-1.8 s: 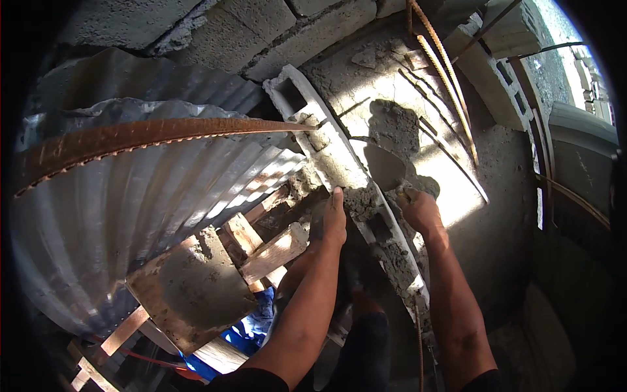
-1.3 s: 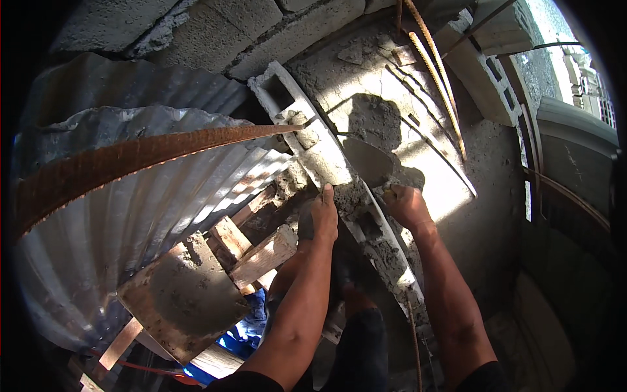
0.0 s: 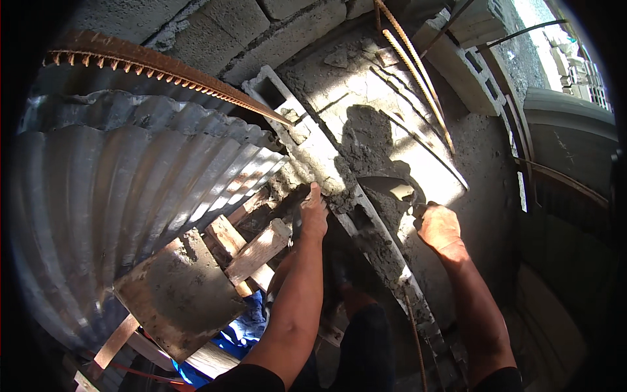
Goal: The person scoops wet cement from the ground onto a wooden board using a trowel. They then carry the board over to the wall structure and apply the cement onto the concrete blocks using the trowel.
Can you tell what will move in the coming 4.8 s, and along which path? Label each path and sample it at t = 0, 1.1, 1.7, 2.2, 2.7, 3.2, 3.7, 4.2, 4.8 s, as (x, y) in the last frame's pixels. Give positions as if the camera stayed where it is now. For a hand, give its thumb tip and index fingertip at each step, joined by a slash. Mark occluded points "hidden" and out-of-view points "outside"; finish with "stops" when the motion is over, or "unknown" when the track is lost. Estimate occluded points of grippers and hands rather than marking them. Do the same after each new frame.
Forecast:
steel trowel with yellow handle: (396, 191) (391, 194) (416, 278) (387, 391) outside outside outside outside outside
square wooden mortar board: (180, 294) (180, 294) (184, 300) (182, 298) (179, 299) (177, 299) (169, 332) hidden hidden
left hand: (312, 185)/(319, 193) (298, 224)/(310, 223) (146, 361)/(137, 355) (160, 344)/(157, 339) (179, 344)/(175, 334) (174, 345)/(173, 336) (173, 349)/(169, 345) unknown
right hand: (419, 220)/(417, 214) (412, 236)/(413, 230) (413, 321)/(418, 320) outside outside outside outside outside outside

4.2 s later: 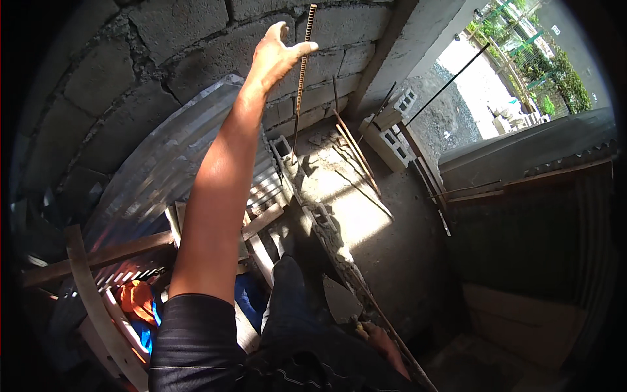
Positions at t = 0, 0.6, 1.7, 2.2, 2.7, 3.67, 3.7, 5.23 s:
steel trowel with yellow handle: (345, 306) (348, 312) (389, 366) outside outside outside outside outside
square wooden mortar board: (178, 221) (178, 221) (236, 302) (258, 325) (304, 318) outside outside outside
left hand: (309, 51)/(281, 28) (318, 53)/(292, 34) (228, 277)/(226, 275) (248, 298)/(250, 296) (271, 294)/(270, 292) (354, 380)/(354, 372) (358, 383)/(358, 375) outside
right hand: (358, 332)/(359, 325) (360, 336)/(363, 331) (392, 386)/(393, 383) outside outside outside outside outside

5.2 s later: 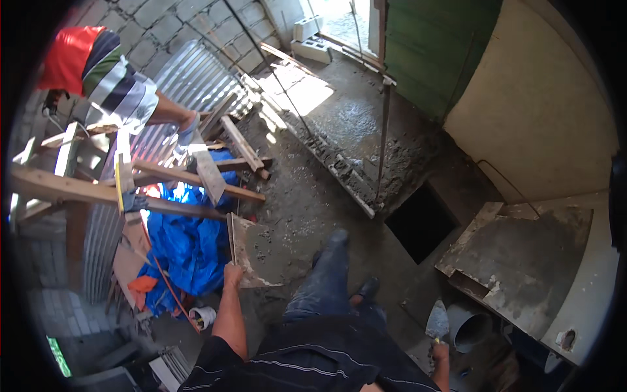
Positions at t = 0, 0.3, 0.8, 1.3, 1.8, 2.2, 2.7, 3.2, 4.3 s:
steel trowel with yellow handle: (438, 324) (439, 324) (411, 327) (329, 297) (304, 322) (299, 303) (307, 330) (299, 341) (302, 331)
square wooden mortar board: (252, 252) (250, 324) (265, 373) outside (289, 376) (291, 360) (295, 360) (296, 360) (306, 352)
left hand: (243, 267)/(241, 265) (246, 334)/(243, 332) (264, 386)/(263, 384) outside (297, 389)/(295, 387) (298, 371)/(298, 370) (301, 369)/(303, 368) (304, 367)/(304, 365) (305, 367)/(313, 362)
right hand: (431, 341)/(431, 345) (444, 338)/(439, 346) (419, 338)/(426, 336) (344, 306)/(352, 305) (319, 332)/(324, 326) (308, 309)/(311, 304) (306, 332)/(310, 328) (302, 345)/(304, 341) (309, 337)/(311, 332)

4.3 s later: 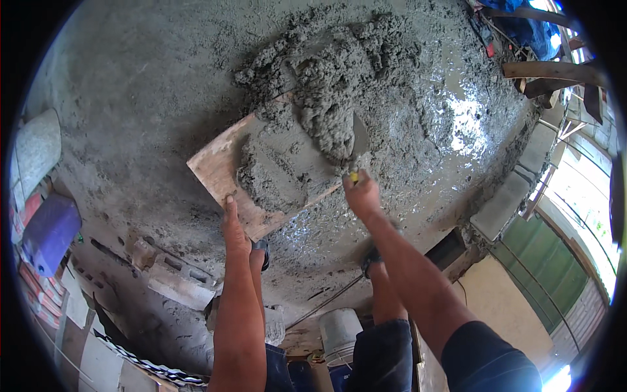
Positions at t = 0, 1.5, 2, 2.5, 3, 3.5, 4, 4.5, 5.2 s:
steel trowel with yellow handle: (355, 149) (397, 214) outside hidden hidden hidden hidden hidden hidden
square wooden mortar board: (271, 169) (239, 216) hidden hidden hidden hidden hidden hidden hidden
left hand: (230, 197)/(238, 195) (161, 247)/(182, 238) unknown
right hand: (349, 176)/(357, 175) (352, 266)/(346, 263) outside unknown

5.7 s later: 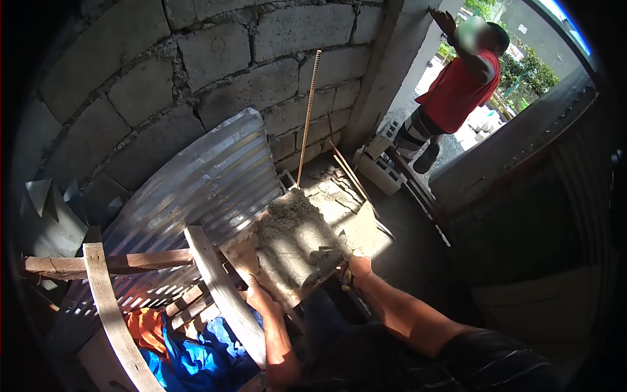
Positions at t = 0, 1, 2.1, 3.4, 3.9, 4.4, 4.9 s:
steel trowel with yellow handle: (361, 236) (464, 181) (424, 140) (395, 106) (392, 118) (399, 122) (370, 129)
square wooden mortar board: (284, 250) (390, 138) (375, 131) (365, 136) (365, 157) (376, 170) (366, 178)
left hand: (249, 278)/(257, 276) (350, 126)/(354, 136) (347, 124)/(352, 132) (352, 156)/(363, 163) (351, 184)/(363, 189) (364, 199)/(376, 205) (371, 211)/(380, 217)
right hand: (343, 255)/(343, 259) (442, 179)/(436, 181) (417, 163)/(417, 164) (407, 126)/(409, 129) (406, 138)/(406, 140) (411, 146)/(410, 146) (389, 146)/(392, 146)

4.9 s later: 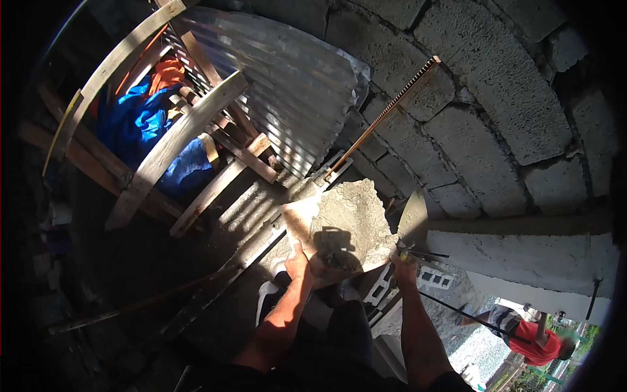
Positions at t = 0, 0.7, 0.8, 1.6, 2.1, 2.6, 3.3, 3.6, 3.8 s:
steel trowel with yellow handle: (411, 225) (396, 183) (393, 179) (380, 167) (376, 174) (353, 171) (355, 163) (343, 164) (355, 165)
square wooden mortar board: (340, 231) (349, 207) (346, 205) (341, 196) (347, 200) (347, 207) (348, 204) (342, 208) (347, 205)
left hand: (294, 243)/(296, 259) (318, 216)/(324, 222) (316, 214)/(322, 221) (319, 208)/(325, 216) (319, 208)/(324, 215) (325, 222)/(328, 227) (328, 213)/(335, 225) (327, 219)/(328, 229) (334, 215)/(341, 225)
right hand: (394, 258)/(395, 262) (387, 207)/(392, 209) (383, 203)/(388, 204) (372, 192)/(379, 192) (378, 184)/(382, 181) (362, 181)/(367, 180) (362, 172)/(367, 172) (352, 174)/(357, 174) (367, 174)/(372, 174)

